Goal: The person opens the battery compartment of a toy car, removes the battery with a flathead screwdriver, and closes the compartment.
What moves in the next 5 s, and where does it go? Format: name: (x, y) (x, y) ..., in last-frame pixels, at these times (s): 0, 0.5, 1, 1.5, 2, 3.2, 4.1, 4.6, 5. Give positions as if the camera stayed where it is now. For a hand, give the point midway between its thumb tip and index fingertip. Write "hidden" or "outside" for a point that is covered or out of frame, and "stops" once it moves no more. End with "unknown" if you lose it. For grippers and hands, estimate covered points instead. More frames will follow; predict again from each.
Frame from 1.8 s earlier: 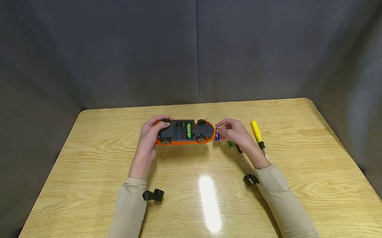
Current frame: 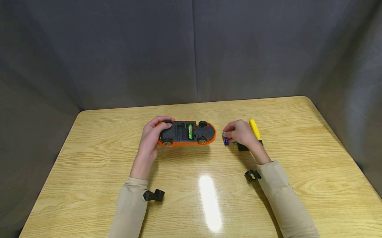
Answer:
orange toy car: (186, 133) (186, 133) (186, 133) (186, 133) (187, 133) (191, 135) (193, 137) stops
green battery: (190, 132) (191, 132) (191, 132) (191, 132) (192, 133) (195, 135) (198, 137) (198, 139) (199, 140)
left hand: (173, 122) (174, 122) (174, 122) (174, 122) (175, 122) (179, 124) (182, 125) stops
right hand: (223, 133) (223, 134) (224, 134) (226, 127) (225, 120) (213, 122) (199, 133) (198, 135) (198, 137)

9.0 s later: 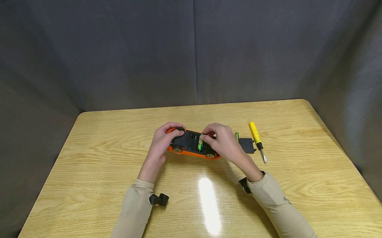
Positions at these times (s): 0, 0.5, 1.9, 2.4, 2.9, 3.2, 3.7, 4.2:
orange toy car: (195, 143) (195, 143) (192, 138) (192, 138) (190, 137) stops
green battery: (201, 142) (200, 143) (199, 136) (204, 131) (211, 127) (216, 122) (225, 121) (228, 125)
left hand: (185, 129) (185, 129) (181, 126) (180, 126) (178, 125) (176, 124) stops
right hand: (201, 136) (201, 136) (197, 131) (202, 126) (209, 120) (215, 117) (223, 116) (226, 119)

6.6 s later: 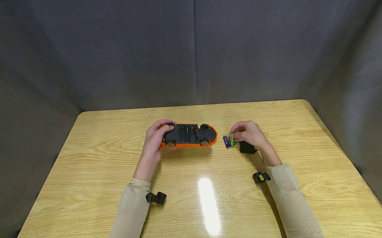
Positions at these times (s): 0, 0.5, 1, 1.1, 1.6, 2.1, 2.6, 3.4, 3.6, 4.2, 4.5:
black battery cover: (247, 147) (247, 147) (247, 147) (247, 147) (247, 147) (248, 146) (248, 149) (250, 136) (250, 130) (249, 118) (238, 117)
right hand: (230, 134) (230, 134) (237, 127) (240, 128) (244, 132) (241, 138) (241, 144) (243, 132) (244, 123) (245, 109) (237, 112)

